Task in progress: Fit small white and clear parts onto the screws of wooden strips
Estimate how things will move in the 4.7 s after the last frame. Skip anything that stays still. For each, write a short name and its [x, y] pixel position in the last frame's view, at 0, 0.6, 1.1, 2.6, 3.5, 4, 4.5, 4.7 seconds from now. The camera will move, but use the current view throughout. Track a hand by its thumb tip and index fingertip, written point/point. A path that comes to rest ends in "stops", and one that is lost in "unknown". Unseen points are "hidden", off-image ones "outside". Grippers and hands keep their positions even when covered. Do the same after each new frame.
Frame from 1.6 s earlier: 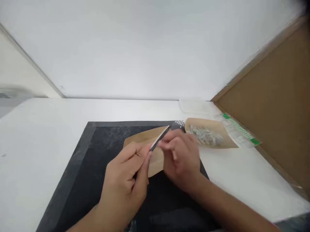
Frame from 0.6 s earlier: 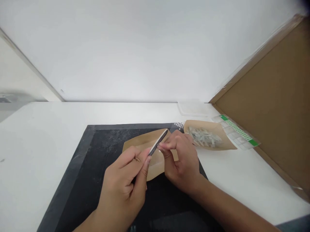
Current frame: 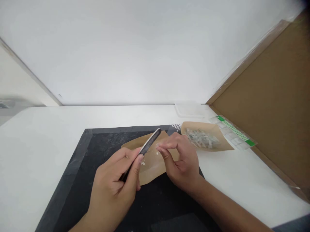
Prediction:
black nail file: [141, 154] [139, 151] [142, 154] [141, 153] [135, 152] stops
small clear plastic piece: [156, 147] [160, 146] [152, 156] [152, 158] hidden hidden hidden hidden
left hand: [142, 158]/[148, 168] [139, 156]/[143, 141] [148, 160]/[153, 154] [146, 162]/[150, 157] [141, 162]/[144, 158] [141, 164]/[144, 158] stops
right hand: [160, 147]/[163, 151] [163, 148]/[164, 148] [154, 156]/[157, 157] [157, 159]/[155, 157] [223, 126]/[218, 129] [203, 131]/[204, 134] [208, 131]/[209, 133] [210, 135]/[210, 134]

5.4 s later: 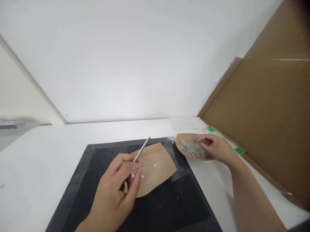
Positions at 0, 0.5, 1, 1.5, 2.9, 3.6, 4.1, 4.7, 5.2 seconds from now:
black nail file: [135, 160] [122, 151] [90, 155] [119, 145] [126, 152] [127, 155] [129, 156] [134, 160] [142, 165]
small clear plastic piece: [198, 141] [191, 141] [188, 139] [185, 139] [172, 143] [172, 149] [173, 149] [164, 155] [154, 163]
left hand: [137, 171]/[144, 166] [122, 161]/[126, 149] [91, 154]/[98, 142] [120, 148]/[123, 138] [123, 157]/[130, 150] [124, 161]/[131, 151] [126, 163]/[134, 152] [134, 160]/[135, 178] [142, 166]/[141, 183]
right hand: [201, 143]/[199, 142] [192, 140]/[191, 140] [190, 139]/[190, 137] [186, 141]/[186, 137] [174, 146]/[171, 142] [174, 147]/[175, 150] [174, 148]/[177, 152] [168, 155]/[168, 160] [158, 164]/[159, 168]

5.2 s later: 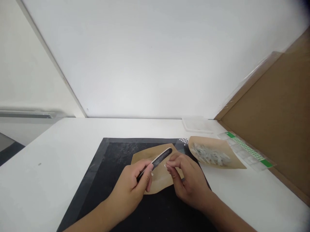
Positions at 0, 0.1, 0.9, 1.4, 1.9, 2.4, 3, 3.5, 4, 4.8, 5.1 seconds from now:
black nail file: [154, 164] [155, 165] [154, 171] [153, 169] [153, 166] stops
small clear plastic piece: [166, 164] [165, 163] [164, 164] [161, 161] [162, 157] [160, 156] [157, 161] [158, 156] [159, 157] [160, 159] [163, 157]
left hand: [154, 166]/[152, 182] [155, 166]/[153, 182] [155, 174]/[152, 197] [154, 172]/[156, 192] [152, 171]/[150, 190] [151, 171]/[148, 188] [151, 172]/[148, 190] [151, 172]/[149, 187] [150, 169]/[148, 187] [152, 168]/[149, 186] [153, 170]/[148, 188]
right hand: [170, 166]/[171, 170] [170, 164]/[169, 168] [168, 164]/[169, 171] [164, 161]/[166, 172] [163, 159]/[166, 168] [163, 159]/[166, 168] [162, 159]/[164, 169] [162, 158]/[166, 170] [163, 158]/[167, 169] [162, 160]/[164, 163] [164, 160]/[166, 162]

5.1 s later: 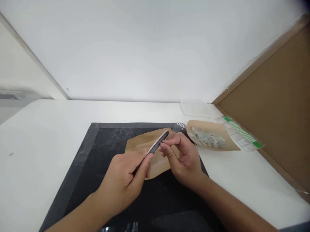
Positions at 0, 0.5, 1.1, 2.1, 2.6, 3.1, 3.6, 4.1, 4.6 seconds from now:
black nail file: [151, 152] [145, 147] [138, 143] [135, 142] [144, 141] [146, 151] [147, 154] [149, 153] [151, 153]
small clear plastic piece: [162, 142] [164, 142] [157, 152] [158, 158] [158, 150] [152, 154] [152, 153] [154, 155] [156, 153]
left hand: [150, 158]/[145, 177] [148, 152]/[154, 145] [149, 156]/[156, 155] [149, 157]/[154, 161] [144, 156]/[152, 137] [149, 158]/[155, 141] [151, 157]/[153, 168] [152, 157]/[158, 163] [151, 157]/[146, 177]
right hand: [162, 146]/[166, 148] [165, 145]/[166, 145] [158, 154]/[162, 158] [167, 170]/[160, 157] [160, 155]/[160, 147] [157, 155]/[156, 157] [156, 156]/[157, 158] [158, 157]/[158, 161] [158, 153]/[157, 155]

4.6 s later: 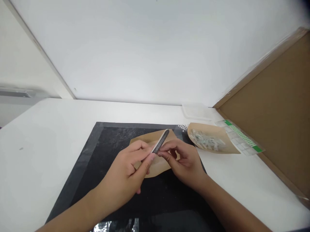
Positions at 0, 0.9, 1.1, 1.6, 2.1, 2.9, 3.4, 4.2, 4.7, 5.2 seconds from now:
black nail file: [154, 151] [154, 154] [153, 154] [153, 153] [153, 152] [151, 151] [151, 151] [150, 150] [148, 147] [153, 152]
small clear plastic piece: [158, 151] [159, 148] [158, 151] [155, 153] [159, 147] [157, 146] [155, 152] [154, 150] [159, 147] [160, 145]
left hand: [155, 155]/[150, 174] [154, 157]/[147, 180] [153, 156]/[146, 179] [152, 156]/[147, 178] [152, 156]/[146, 179] [151, 154]/[146, 175] [150, 155]/[151, 170] [149, 154]/[144, 175] [148, 151]/[146, 167] [150, 155]/[152, 170]
right hand: [160, 152]/[160, 153] [165, 147]/[166, 157] [163, 148]/[164, 158] [162, 148]/[163, 156] [163, 145]/[165, 155] [163, 144]/[165, 154] [162, 145]/[163, 155] [160, 146]/[162, 156] [161, 145]/[164, 147] [164, 144]/[166, 151]

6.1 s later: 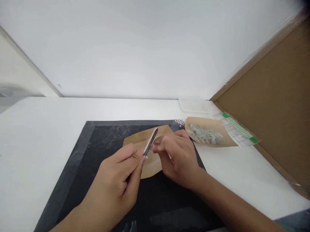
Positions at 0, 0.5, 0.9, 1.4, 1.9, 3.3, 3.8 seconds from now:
black nail file: [145, 153] [145, 153] [145, 150] [142, 149] [141, 142] [139, 141] [144, 147]
small clear plastic piece: [152, 148] [149, 153] [151, 148] [152, 146] [151, 147] [152, 155] [153, 155]
left hand: [143, 159]/[147, 175] [142, 160]/[144, 175] [143, 156]/[151, 161] [142, 153]/[149, 142] [141, 149]/[150, 145] [143, 150]/[148, 152] [146, 156]/[157, 150]
right hand: [161, 143]/[162, 153] [158, 145]/[161, 157] [156, 145]/[160, 153] [155, 146]/[158, 148] [153, 147]/[156, 148] [152, 153]/[156, 155] [150, 156]/[159, 157]

